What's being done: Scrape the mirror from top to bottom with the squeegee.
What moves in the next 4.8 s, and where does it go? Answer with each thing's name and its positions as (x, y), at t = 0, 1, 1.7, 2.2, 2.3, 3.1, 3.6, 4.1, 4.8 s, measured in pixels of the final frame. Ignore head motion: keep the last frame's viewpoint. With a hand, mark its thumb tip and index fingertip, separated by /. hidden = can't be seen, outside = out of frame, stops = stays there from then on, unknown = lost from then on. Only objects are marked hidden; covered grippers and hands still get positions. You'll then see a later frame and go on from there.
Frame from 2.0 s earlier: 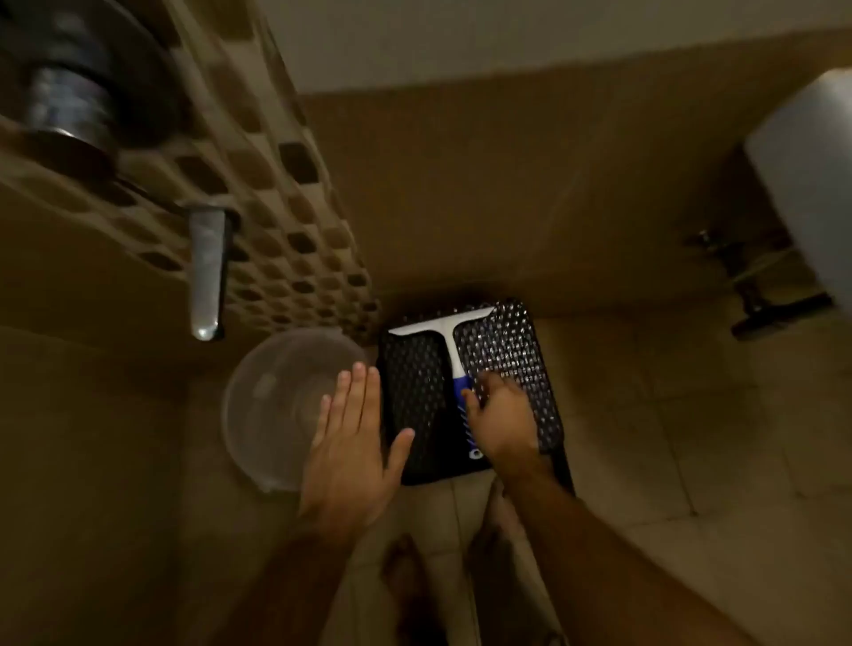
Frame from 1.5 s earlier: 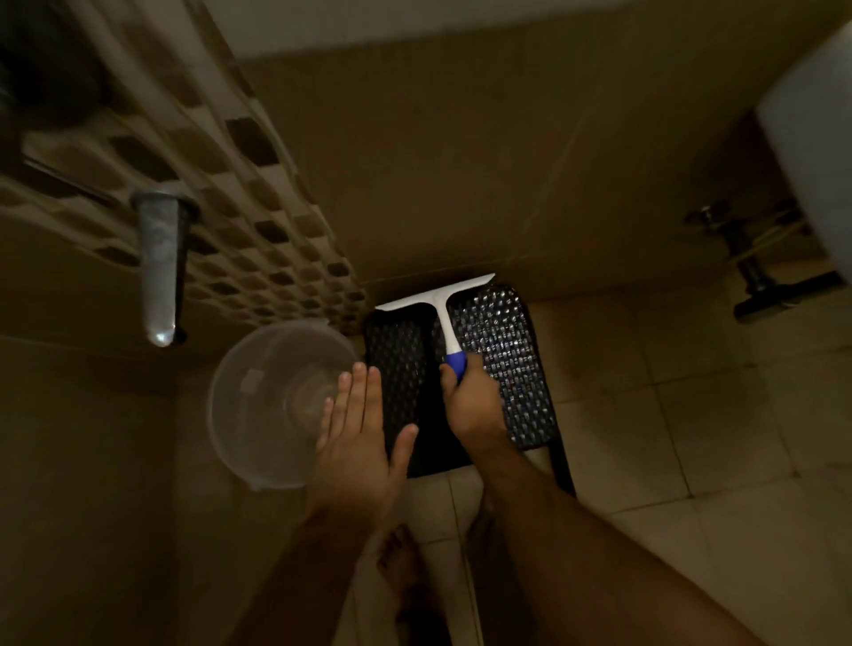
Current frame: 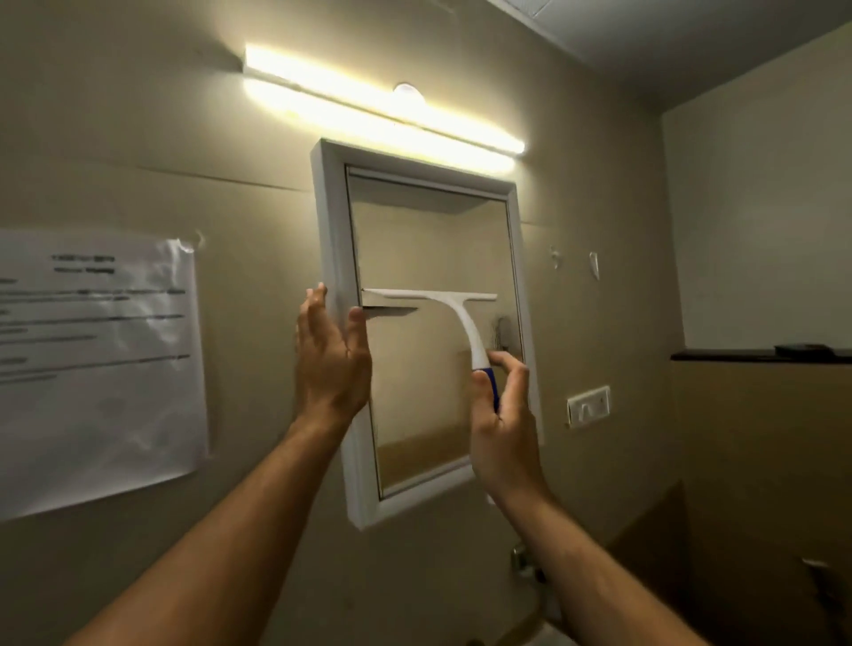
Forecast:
white squeegee with blue handle: (477, 346) (438, 271) (435, 233) (444, 267) (442, 255) (450, 331) (445, 309) (449, 315) (453, 331)
left hand: (355, 305)/(322, 277) (325, 225)/(318, 215) (327, 226)/(324, 243) (318, 241)/(334, 258) (319, 246)/(342, 268) (321, 265)/(345, 292) (321, 266)/(345, 292) stops
right hand: (478, 372)/(486, 351) (439, 282)/(441, 251) (436, 239)/(437, 211) (445, 276)/(445, 246) (443, 264)/(444, 234) (449, 346)/(450, 312) (444, 320)/(447, 285) (452, 325)/(451, 293) (454, 341)/(454, 309)

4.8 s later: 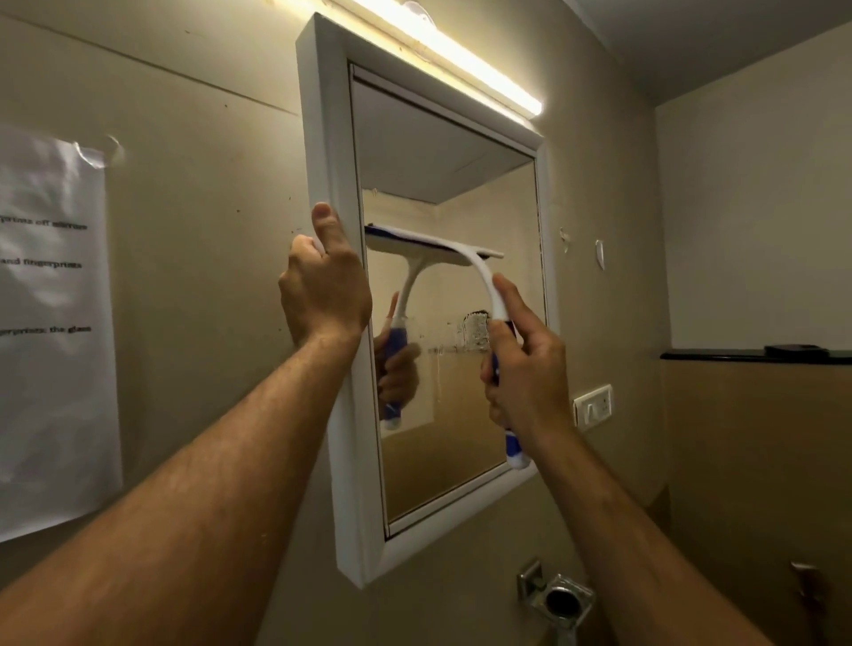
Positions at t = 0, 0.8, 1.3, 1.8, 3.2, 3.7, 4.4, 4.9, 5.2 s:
white squeegee with blue handle: (497, 302) (507, 402) (479, 201) (485, 202) (492, 274) (504, 352) (502, 362) (518, 425) (506, 382)
left hand: (312, 205)/(337, 243) (311, 206)/(337, 247) (313, 207)/(335, 245) (313, 205)/(336, 241) (315, 206)/(323, 236) (320, 206)/(352, 243) (319, 272)/(354, 285) (316, 284)/(353, 324) (308, 295)/(348, 331)
right hand: (498, 317)/(498, 273) (506, 426)/(503, 380) (484, 219)/(485, 179) (490, 214)/(490, 174) (505, 299)/(490, 250) (510, 381)/(501, 326) (513, 400)/(509, 373) (557, 476)/(514, 444) (524, 425)/(512, 398)

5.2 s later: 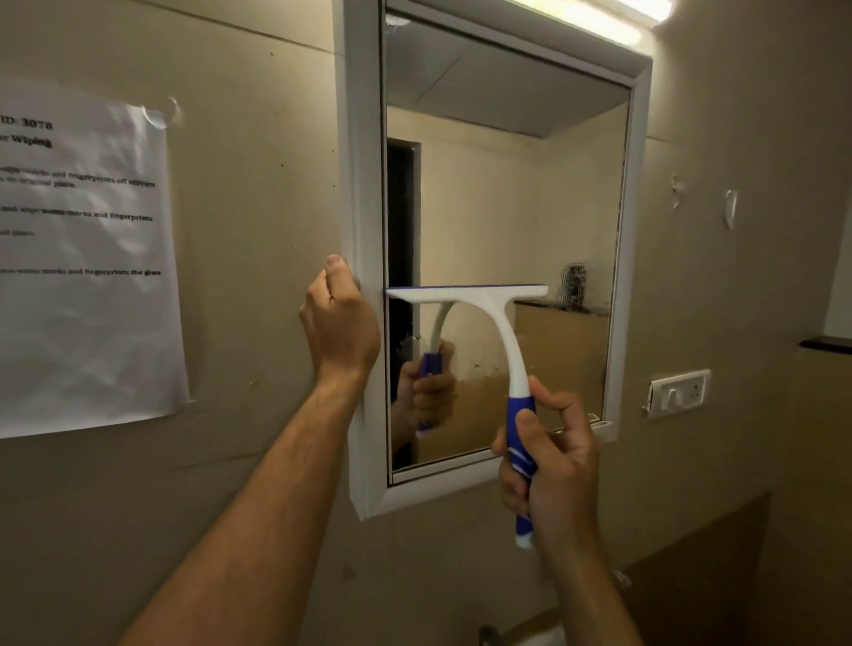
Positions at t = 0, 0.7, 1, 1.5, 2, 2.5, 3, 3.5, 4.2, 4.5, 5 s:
white squeegee with blue handle: (515, 366) (508, 398) (508, 402) (507, 457) (509, 459) (506, 448) (509, 448) (511, 445) (516, 463) (512, 538) (507, 506)
left hand: (328, 257)/(362, 295) (331, 256)/(354, 276) (327, 254)/(365, 282) (326, 257)/(362, 290) (327, 256)/(353, 281) (334, 317)/(371, 337) (334, 348)/(365, 371) (331, 348)/(370, 358) (334, 345)/(363, 358) (335, 349)/(369, 353) (335, 349)/(366, 372)
right hand: (525, 415)/(520, 383) (508, 445)/(507, 418) (507, 444)/(511, 410) (510, 500)/(513, 448) (507, 505)/(508, 452) (505, 477)/(511, 424) (511, 475)/(515, 426) (514, 472)/(516, 422) (519, 489)/(519, 441) (513, 570)/(513, 516) (506, 537)/(508, 489)

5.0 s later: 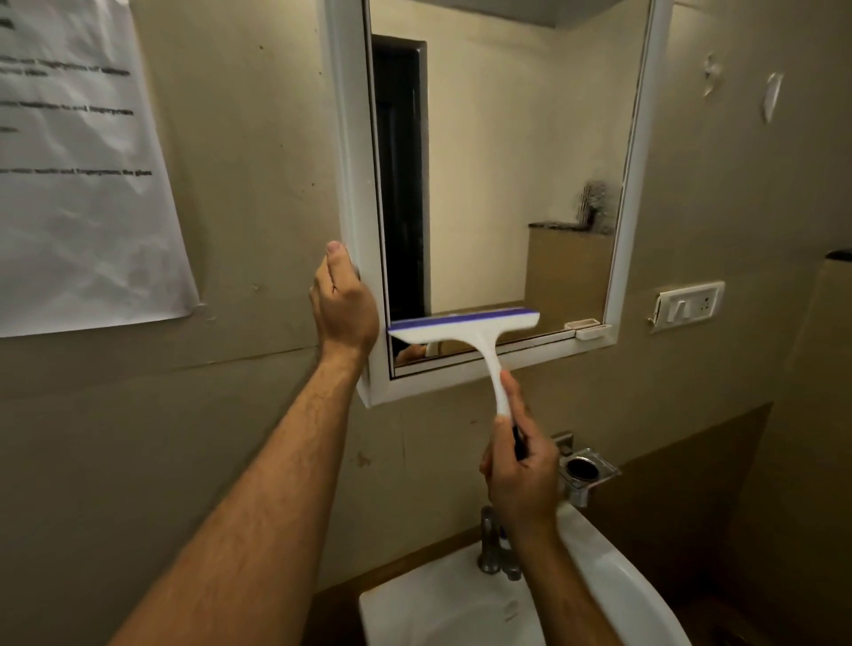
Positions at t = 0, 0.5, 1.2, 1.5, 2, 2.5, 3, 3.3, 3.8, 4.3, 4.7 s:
white squeegee with blue handle: (501, 392) (500, 360) (509, 147) outside (508, 33) (513, 77) (555, 74) (566, 32) (577, 46) (586, 106) (606, 1)
left hand: (331, 247)/(362, 268) (332, 243)/(368, 267) outside/(319, 2) outside outside outside outside outside outside outside outside
right hand: (498, 418)/(501, 376) (500, 386)/(505, 341) (505, 162)/(517, 107) outside (507, 47)/outside (510, 95)/(521, 27) (553, 95)/(568, 34) (567, 48)/outside (577, 58)/(586, 2) (586, 120)/(594, 69) (608, 14)/outside

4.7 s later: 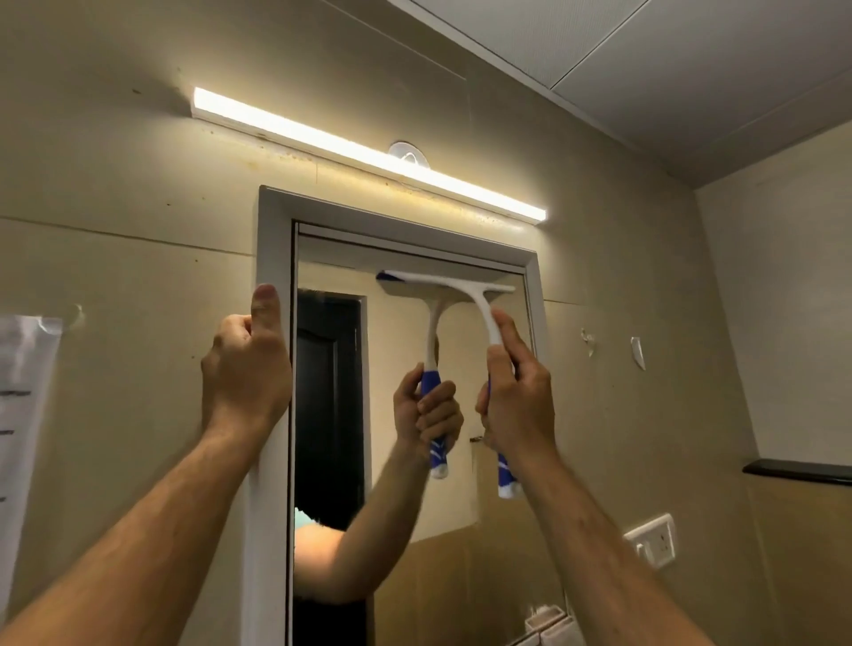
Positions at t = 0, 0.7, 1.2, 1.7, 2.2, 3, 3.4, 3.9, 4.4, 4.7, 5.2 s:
white squeegee with blue handle: (493, 332) (515, 359) (516, 330) (512, 315) (518, 372) (517, 379) (531, 403) (538, 456) (543, 466) (540, 399) (546, 463)
left hand: (259, 279)/(283, 334) (255, 282)/(274, 329) (255, 281)/(275, 331) (261, 281)/(281, 332) (260, 280)/(279, 333) (261, 280)/(274, 331) (259, 281)/(277, 339) (259, 283)/(273, 334) (260, 281)/(272, 333) (250, 313)/(265, 346) (246, 335)/(261, 363)
right hand: (496, 341)/(494, 307) (520, 370)/(512, 337) (521, 339)/(517, 309) (516, 323)/(514, 294) (529, 380)/(515, 350) (530, 391)/(497, 393) (540, 439)/(518, 439) (553, 506)/(545, 492) (565, 512)/(550, 507) (562, 431)/(545, 405) (574, 500)/(552, 465)

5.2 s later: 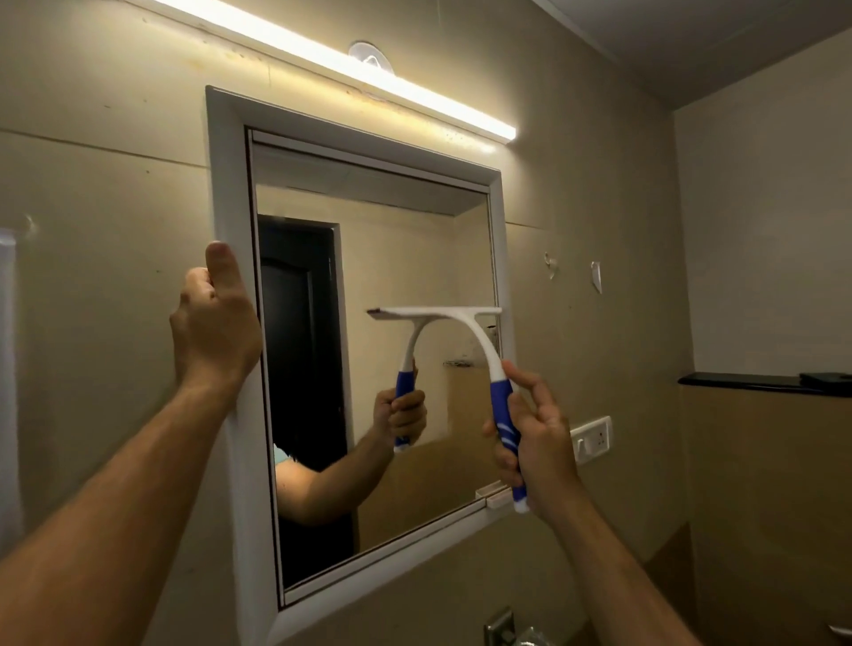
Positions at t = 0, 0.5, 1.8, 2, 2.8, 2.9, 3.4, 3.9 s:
white squeegee with blue handle: (493, 361) (496, 442) (490, 503) (470, 472) (408, 563) (398, 552) (376, 549) (387, 523)
left hand: (207, 241)/(226, 273) (206, 245)/(222, 269) (211, 252)/(238, 269) (209, 251)/(228, 267) (199, 286)/(240, 311) (195, 290)/(240, 314) (193, 300)/(238, 318) (196, 301)/(240, 316)
right hand: (514, 389)/(498, 362) (520, 472)/(500, 444) (510, 547)/(492, 510) (489, 514)/(474, 477) (425, 613)/(412, 569) (414, 606)/(402, 557) (384, 601)/(386, 550) (403, 581)/(394, 534)

